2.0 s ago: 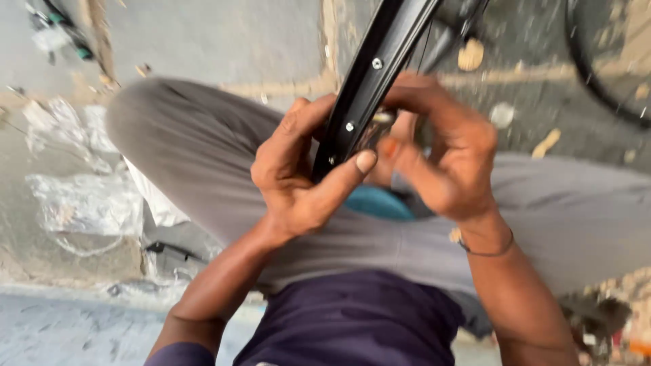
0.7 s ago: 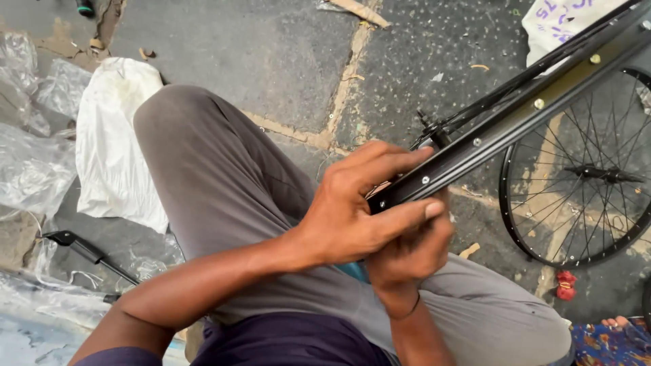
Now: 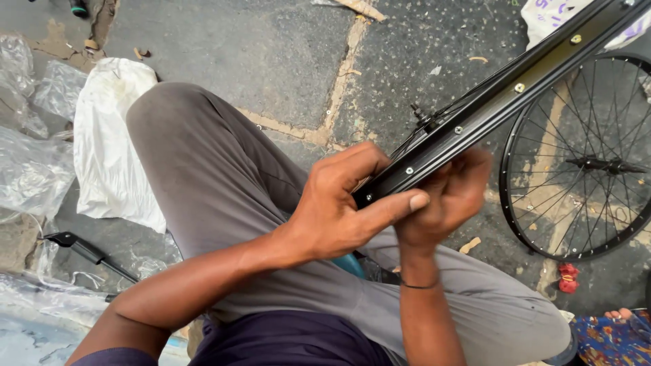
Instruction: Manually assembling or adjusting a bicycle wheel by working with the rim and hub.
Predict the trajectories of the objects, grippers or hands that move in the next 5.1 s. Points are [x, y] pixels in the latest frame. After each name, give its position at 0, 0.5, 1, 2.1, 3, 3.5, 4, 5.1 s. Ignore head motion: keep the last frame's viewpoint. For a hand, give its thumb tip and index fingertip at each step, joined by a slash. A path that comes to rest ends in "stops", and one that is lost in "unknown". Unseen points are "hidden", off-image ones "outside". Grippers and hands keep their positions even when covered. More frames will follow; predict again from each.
black spoked bicycle wheel: [488, 112] [483, 101] [482, 102] [503, 105] [515, 79] [461, 124] [527, 111] [524, 98]
small metal spoke wrench: hidden [460, 158] hidden [430, 185] hidden hidden hidden [427, 190]
left hand: [417, 206]/[391, 184] [399, 215]/[391, 153] [411, 196]/[390, 151] [419, 198]/[416, 136] [448, 202]/[429, 127] unknown
right hand: [435, 173]/[445, 153] [442, 167]/[450, 156] [425, 182]/[424, 139] [411, 161]/[447, 155] [414, 182]/[435, 168] [423, 211]/[437, 198] [426, 190]/[445, 173] [385, 179]/[435, 182]

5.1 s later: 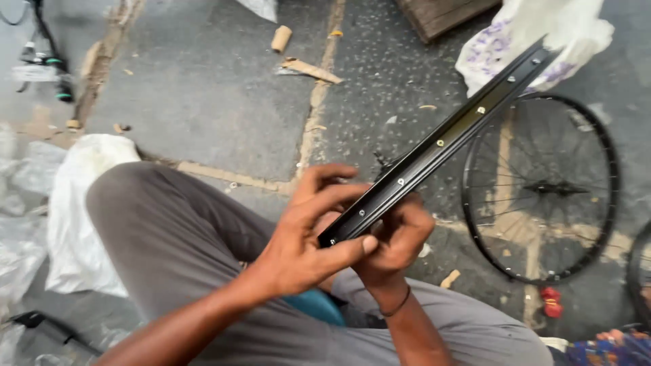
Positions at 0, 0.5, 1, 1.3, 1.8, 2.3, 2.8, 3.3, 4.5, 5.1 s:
black spoked bicycle wheel: [437, 147] [438, 154] [428, 141] [429, 155] [437, 167] [424, 171] [418, 147] [441, 157] [416, 145] [430, 153]
small metal spoke wrench: [376, 228] [381, 226] [385, 225] [388, 224] [384, 228] [380, 234] hidden hidden [379, 221] [390, 236]
left hand: [370, 257]/[374, 207] [370, 246]/[369, 189] [361, 232]/[359, 173] [369, 236]/[353, 191] [355, 265]/[353, 212] [373, 251]/[349, 215] [367, 235]/[348, 187] [378, 252]/[384, 198] [362, 235]/[360, 182] [373, 263]/[368, 200]
right hand: [339, 221]/[383, 220] [385, 217]/[399, 182] [367, 222]/[381, 201] [353, 218]/[361, 191] [408, 217]/[420, 201] [376, 240]/[372, 197] [375, 212]/[379, 196] [367, 217]/[398, 206] [387, 215]/[409, 191] [384, 243]/[415, 214]

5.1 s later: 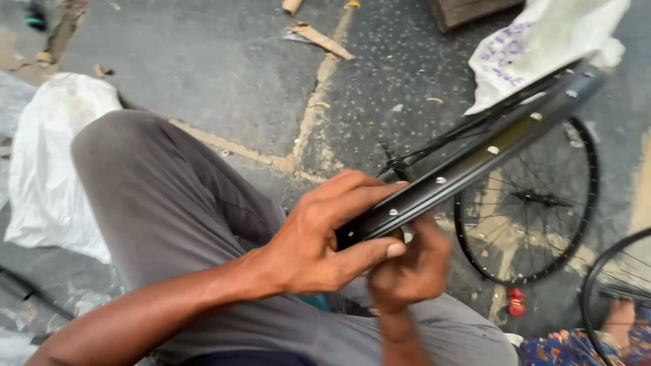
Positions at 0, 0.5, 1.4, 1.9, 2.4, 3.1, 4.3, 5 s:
black spoked bicycle wheel: [468, 158] [462, 155] [462, 165] [449, 151] [446, 144] [446, 144] [450, 147] [442, 152]
small metal spoke wrench: [406, 234] [390, 190] [401, 221] [366, 186] [382, 221] hidden [405, 217] hidden
left hand: [398, 262]/[400, 197] [385, 234]/[371, 183] [365, 274]/[365, 199] [382, 233]/[369, 168] [379, 227]/[366, 173] [378, 223]/[380, 167] [386, 234]/[383, 168] [378, 234]/[374, 173]
right hand: [400, 241]/[434, 216] [368, 222]/[391, 215] [403, 218]/[417, 202] [400, 203]/[405, 177] [363, 194]/[403, 190] [359, 220]/[390, 195] [412, 203]/[443, 171] [396, 202]/[427, 175]

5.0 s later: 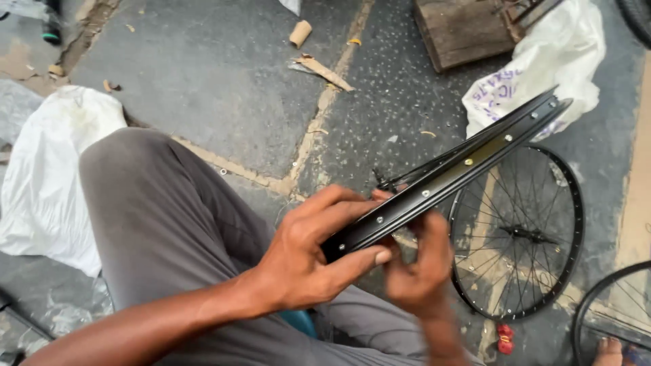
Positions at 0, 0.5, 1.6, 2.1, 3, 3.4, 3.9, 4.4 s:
black spoked bicycle wheel: [448, 175] [463, 170] [450, 175] [454, 177] [459, 177] [463, 185] [468, 189] [480, 199]
left hand: [383, 252]/[381, 192] [392, 257]/[375, 188] [358, 258]/[362, 199] [379, 253]/[364, 212] [388, 252]/[371, 202] [390, 269]/[403, 211] [389, 270]/[390, 209] [409, 292]/[395, 235]
right hand: [400, 220]/[431, 195] [362, 211]/[405, 198] [401, 248]/[419, 233] [395, 258]/[395, 205] [380, 220]/[414, 234] [367, 258]/[403, 243] [373, 263]/[406, 253] [390, 271]/[413, 236]

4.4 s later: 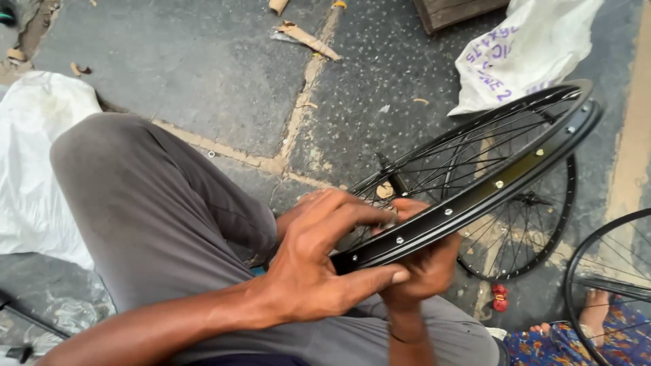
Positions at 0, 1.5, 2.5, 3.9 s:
black spoked bicycle wheel: [468, 178] [447, 164] [455, 150] [438, 162]
small metal spoke wrench: [390, 215] [371, 245] hidden [403, 207]
left hand: [401, 277]/[383, 222] [373, 253]/[374, 196] [369, 247]/[374, 184] [344, 260]/[347, 208]
right hand: [381, 257]/[402, 220] [353, 227]/[371, 214] [372, 220]/[402, 203] [404, 216]/[410, 201]

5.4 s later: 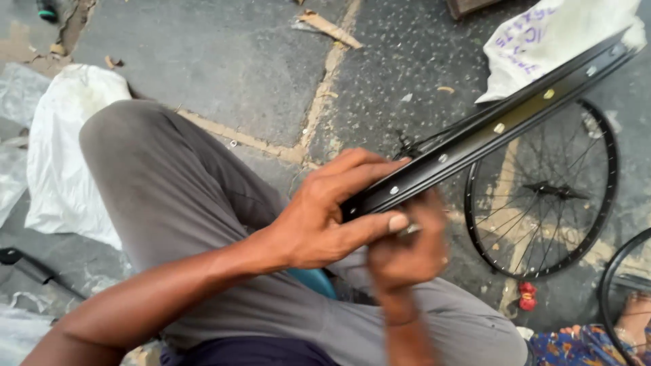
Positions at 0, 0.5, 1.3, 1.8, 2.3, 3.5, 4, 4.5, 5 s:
black spoked bicycle wheel: [486, 134] [484, 136] [485, 145] [483, 145] [464, 132] [475, 113] [467, 111] [471, 112] [479, 124]
small metal spoke wrench: [410, 227] [405, 206] [399, 179] [411, 187] [378, 165] [381, 199] [395, 205] [391, 191] [387, 168]
left hand: [392, 226]/[400, 164] [392, 224]/[395, 171] [399, 235]/[397, 166] [374, 244]/[365, 175] [387, 222]/[375, 156] [375, 204]/[378, 144] [377, 205]/[395, 145] [384, 198]/[368, 144] [395, 213]/[375, 154]
right hand: [383, 197]/[422, 180] [385, 210]/[416, 178] [429, 204]/[459, 171] [414, 190]/[445, 189] [396, 183]/[411, 154] [370, 183]/[391, 170] [387, 183]/[401, 175] [345, 185]/[370, 177] [368, 187]/[390, 157]

